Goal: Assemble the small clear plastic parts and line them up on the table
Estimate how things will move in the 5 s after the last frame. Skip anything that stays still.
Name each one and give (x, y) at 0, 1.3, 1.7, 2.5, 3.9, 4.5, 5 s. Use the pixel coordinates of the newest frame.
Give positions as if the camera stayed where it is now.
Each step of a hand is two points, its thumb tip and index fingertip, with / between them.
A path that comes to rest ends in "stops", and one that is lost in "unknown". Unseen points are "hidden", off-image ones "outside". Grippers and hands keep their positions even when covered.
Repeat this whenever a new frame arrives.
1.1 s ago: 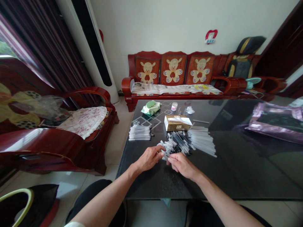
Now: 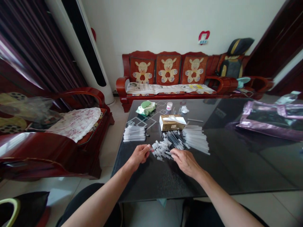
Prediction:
translucent plastic pen barrel: (150, 149) (157, 156) (137, 138) hidden hidden hidden hidden
translucent plastic pen barrel: hidden hidden hidden hidden hidden (135, 149) (157, 151)
left hand: (152, 144)/(154, 152) (158, 150)/(157, 158) (139, 140)/(142, 140) (140, 139)/(139, 129) (143, 149)/(143, 138) (142, 149)/(142, 149) (157, 153)/(157, 154)
right hand: (173, 154)/(170, 156) (163, 155)/(163, 159) (174, 144)/(174, 146) (170, 144)/(169, 146) (169, 144)/(169, 146) (168, 144)/(167, 146) (161, 149)/(162, 160)

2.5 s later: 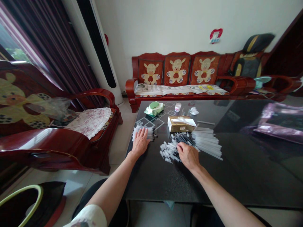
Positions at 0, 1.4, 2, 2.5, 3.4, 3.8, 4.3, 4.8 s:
translucent plastic pen barrel: hidden hidden (143, 149) (166, 152) (152, 143) stops
left hand: (148, 139)/(147, 130) (151, 149)/(152, 139) (150, 150)/(150, 150) (166, 154)/(165, 155) (156, 140)/(160, 145) stops
right hand: (178, 145)/(178, 148) (178, 145)/(177, 148) (177, 146)/(176, 148) (170, 151)/(171, 161) (168, 148)/(166, 158) (166, 152)/(167, 159) stops

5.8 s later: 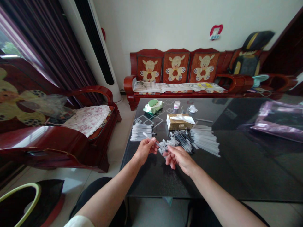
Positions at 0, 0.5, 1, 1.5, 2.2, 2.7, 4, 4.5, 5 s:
translucent plastic pen barrel: (152, 140) (145, 136) (134, 133) (149, 139) (147, 141) (152, 141) (163, 149) (172, 161) (172, 159)
thin pen refill: hidden (164, 143) (172, 143) (166, 146) (174, 147) (164, 148) hidden hidden hidden
left hand: (157, 138)/(159, 143) (151, 135)/(153, 138) (139, 129)/(141, 132) (158, 140)/(158, 141) (154, 138)/(153, 141) (158, 141)/(157, 142) (164, 146)/(164, 147) (162, 144)/(163, 143) (165, 148)/(164, 151)
right hand: (167, 146)/(164, 156) (174, 145)/(175, 150) (178, 145)/(179, 148) (171, 148)/(172, 152) (176, 147)/(175, 150) (169, 152)/(169, 159) (170, 152)/(171, 159) (167, 154)/(166, 160) (168, 153)/(166, 163)

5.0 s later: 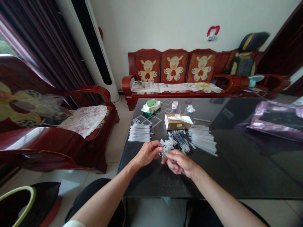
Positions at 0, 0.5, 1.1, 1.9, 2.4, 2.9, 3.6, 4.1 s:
translucent plastic pen barrel: (169, 159) (166, 156) (165, 154) (165, 154) (167, 156) stops
left hand: (163, 148)/(162, 151) (161, 145)/(156, 153) (161, 144)/(158, 154) (164, 146)/(156, 155) (165, 152)/(164, 154) (164, 147)/(157, 156) (164, 149)/(159, 156) (164, 150)/(166, 153)
right hand: (166, 153)/(164, 163) (164, 153)/(166, 162) (164, 154)/(168, 163) (167, 156)/(168, 160) (167, 155)/(166, 164) (168, 157)/(169, 160) (167, 156)/(166, 166) (169, 157)/(169, 166)

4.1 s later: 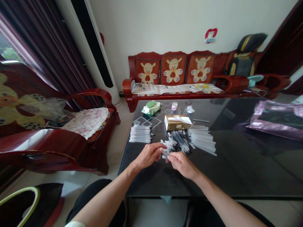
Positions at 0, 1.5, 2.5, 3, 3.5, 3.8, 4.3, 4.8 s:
translucent plastic pen barrel: (167, 155) (166, 155) (155, 148) (157, 151) (163, 154) (141, 141) hidden hidden
left hand: (163, 149)/(165, 152) (164, 149)/(159, 157) (160, 145)/(159, 152) (161, 146)/(162, 152) (162, 152)/(163, 155) (146, 143)/(147, 141) (145, 145)/(146, 142) (153, 146)/(153, 147)
right hand: (168, 156)/(168, 165) (167, 156)/(169, 165) (201, 136)/(198, 134) (183, 140)/(179, 137) (167, 154)/(167, 158) (171, 145)/(171, 146) (174, 146)/(173, 146) (170, 148)/(168, 150)

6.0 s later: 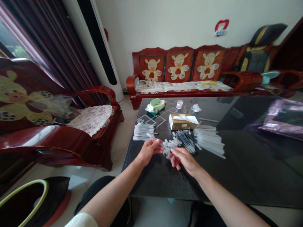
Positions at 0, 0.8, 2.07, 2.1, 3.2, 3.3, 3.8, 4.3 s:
right hand: (172, 148)/(169, 157) (171, 150)/(170, 156) (171, 150)/(170, 157) (171, 149)/(169, 157) (186, 145)/(186, 149) (187, 148)/(187, 150) (177, 148)/(176, 154) (171, 154)/(175, 161)

